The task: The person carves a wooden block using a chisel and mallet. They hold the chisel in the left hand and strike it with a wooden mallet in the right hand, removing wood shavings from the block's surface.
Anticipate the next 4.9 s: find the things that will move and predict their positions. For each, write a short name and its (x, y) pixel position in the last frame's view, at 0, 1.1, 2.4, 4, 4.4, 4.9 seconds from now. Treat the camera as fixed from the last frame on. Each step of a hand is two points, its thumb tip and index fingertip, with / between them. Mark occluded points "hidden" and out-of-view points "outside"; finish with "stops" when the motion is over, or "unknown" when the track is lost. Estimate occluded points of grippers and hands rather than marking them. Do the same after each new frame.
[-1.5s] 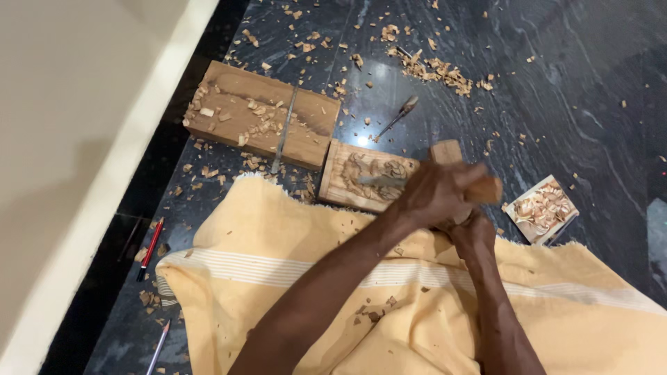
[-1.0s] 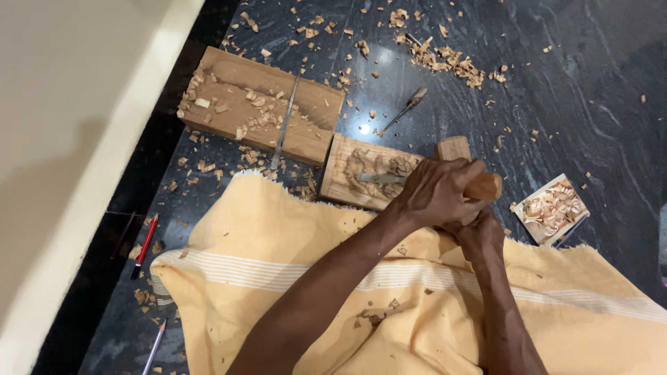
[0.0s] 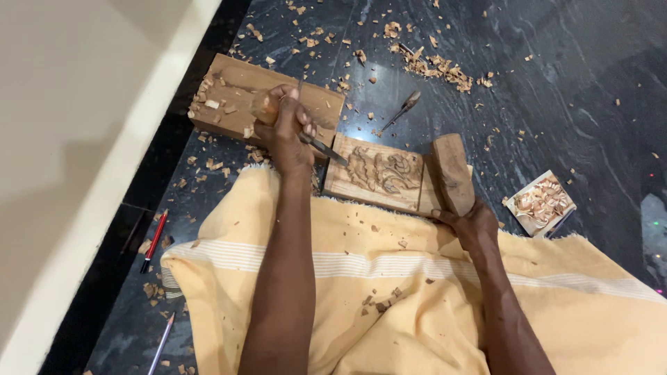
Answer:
wooden-handled chisel: (299, 132) (307, 136) (310, 143) (311, 136) (316, 141) (316, 142)
wooden block mallet: (452, 175) (451, 175) (275, 77) hidden (260, 56) (248, 28)
left hand: (294, 92)/(293, 93) (297, 92)/(304, 102) (298, 109)/(303, 111) (307, 104)/(303, 104) (308, 108)/(298, 105) (307, 112)/(304, 109)
right hand: (438, 213)/(456, 200) (435, 213)/(458, 202) (314, 43)/(298, 14) unknown

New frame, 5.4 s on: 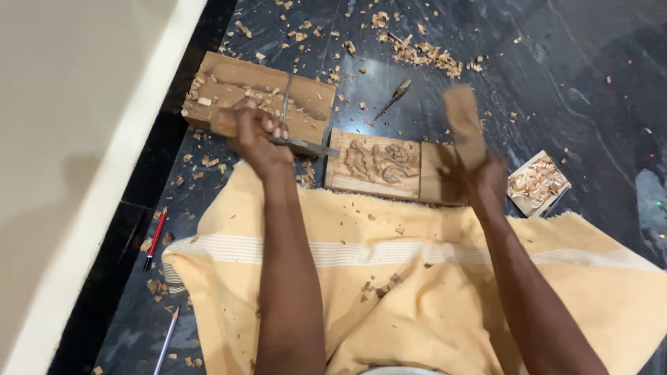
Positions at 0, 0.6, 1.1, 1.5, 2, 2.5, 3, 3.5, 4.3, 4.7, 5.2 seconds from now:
wooden-handled chisel: (274, 138) (294, 135) (295, 139) (300, 140) (314, 143) (344, 154) (326, 138) (351, 175) (351, 152) (364, 161) (336, 92)
wooden block mallet: (466, 130) (517, 144) (502, 64) (372, 20) (269, 88) (332, 132) (504, 78) (377, 157) (479, 69) (397, 139) (543, 170)
left hand: (252, 105)/(253, 107) (279, 88)/(281, 104) (284, 97)/(282, 106) (287, 104)/(280, 106) (312, 114)/(299, 116) (361, 131)/(339, 123) (343, 119)/(338, 117) (379, 162)/(359, 148) (373, 145)/(364, 143) (385, 151)/(375, 147) (353, 49)/(340, 48)
right hand: (441, 164)/(476, 149) (467, 173)/(489, 171) (447, 114)/(496, 84) (327, 36)/outside (312, 58)/(301, 37) (385, 110)/(391, 85) (494, 130)/(560, 101) (435, 150)/(440, 135) (513, 109)/(559, 85) (459, 140)/(469, 128) (499, 211)/(525, 204)

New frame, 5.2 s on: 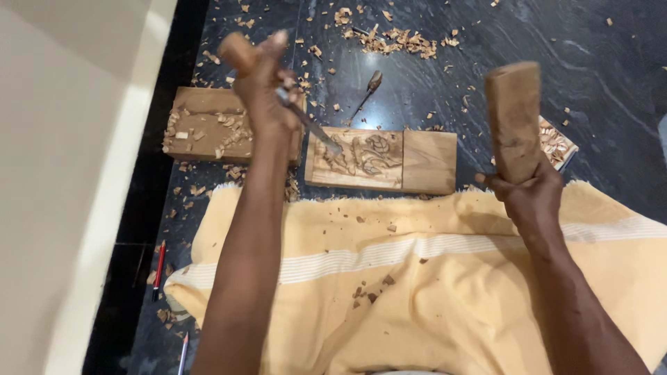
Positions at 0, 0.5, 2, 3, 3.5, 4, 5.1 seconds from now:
wooden-handled chisel: (281, 96) (349, 107) (369, 115) (349, 104) (365, 112) (350, 111) (364, 118)
wooden block mallet: (515, 123) (565, 104) (449, 52) (526, 93) (533, 41) (440, 61) (533, 70)
left hand: (283, 50)/(274, 51) (388, 73)/(376, 73) (394, 105)/(394, 95) (389, 77)/(379, 72) (397, 101)/(396, 76) (374, 103)/(375, 91) (394, 117)/(397, 105)
right hand: (480, 176)/(506, 162) (507, 162)/(534, 158) (483, 83)/(501, 67) (486, 152)/(525, 129) (467, 101)/(520, 63) (446, 112)/(471, 81) (471, 132)/(520, 94)

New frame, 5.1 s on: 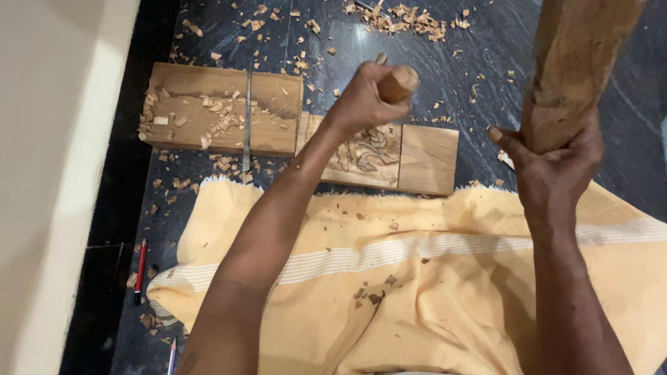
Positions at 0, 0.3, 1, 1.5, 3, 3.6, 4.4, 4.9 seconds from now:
wooden-handled chisel: (377, 106) (384, 117) (385, 116) (357, 110) (392, 118) (391, 124) (400, 130) (394, 127)
wooden block mallet: (573, 68) (571, 61) (491, 82) (493, 90) (542, 57) (476, 99) (558, 78) (583, 89)
left hand: (410, 108)/(414, 95) (415, 119)/(424, 89) (413, 121)/(426, 94) (384, 110)/(395, 81) (435, 103)/(423, 90) (431, 107)/(423, 94) (445, 123)/(440, 101) (431, 118)/(427, 104)
right hand: (497, 130)/(555, 93) (483, 124)/(535, 92) (452, 137)/(493, 113) (460, 150)/(497, 130) (480, 120)/(520, 97) (455, 137)/(489, 124) (486, 135)/(533, 111) (506, 141)/(553, 120)

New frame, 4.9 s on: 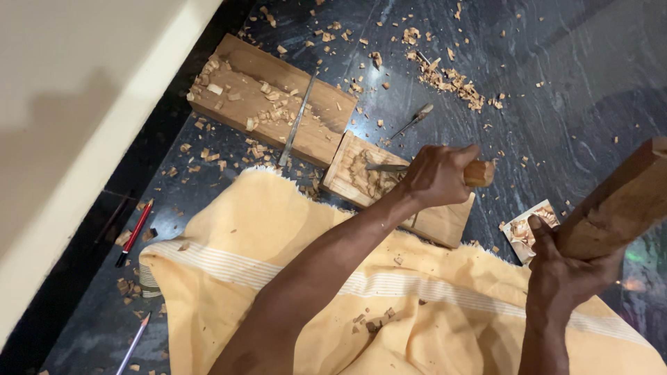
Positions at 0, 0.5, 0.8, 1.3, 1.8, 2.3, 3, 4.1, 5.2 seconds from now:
wooden block mallet: (617, 203) (552, 185) (510, 190) (588, 197) (601, 199) (591, 179) (512, 169) (606, 197) (576, 167)
left hand: (469, 176)/(472, 163) (461, 176)/(469, 163) (462, 177)/(472, 162) (475, 182)/(484, 169) (468, 174)/(471, 159) (475, 166)/(471, 152) (474, 167)/(475, 153) (475, 169)/(469, 155) (469, 166)/(473, 145)
right hand: (534, 221)/(582, 219) (479, 213)/(518, 209) (475, 218)/(507, 216) (507, 215)/(556, 210) (515, 217)/(567, 213) (510, 202)/(574, 193) (486, 208)/(529, 203) (526, 217)/(583, 211) (494, 199)/(541, 188)

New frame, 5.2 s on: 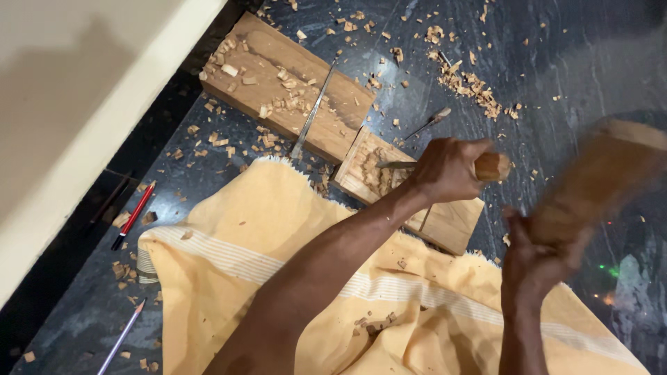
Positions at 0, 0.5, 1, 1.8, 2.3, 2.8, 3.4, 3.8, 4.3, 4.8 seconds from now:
wooden-handled chisel: (446, 166) (438, 170) (439, 180) (431, 163) (439, 176) (436, 168) (442, 179) (441, 163) (437, 159) (435, 152)
wooden block mallet: (594, 187) (578, 196) (604, 221) (515, 182) (616, 231) (545, 192) (609, 230) (608, 205) (591, 164) (565, 154)
left hand: (484, 175)/(490, 155) (473, 182)/(477, 165) (478, 192)/(486, 174) (478, 164)/(470, 158) (479, 184)/(480, 172) (476, 169)/(473, 150) (491, 184)/(489, 176) (487, 166)/(486, 147) (481, 160)/(479, 142) (503, 161)/(494, 145)
right hand: (506, 211)/(556, 205) (499, 220)/(544, 215) (519, 245)/(575, 245) (493, 221)/(536, 217) (532, 254)/(583, 257) (493, 219)/(539, 223) (526, 252)/(578, 253) (519, 229)/(570, 228) (503, 201)/(548, 190) (511, 200)/(552, 195)

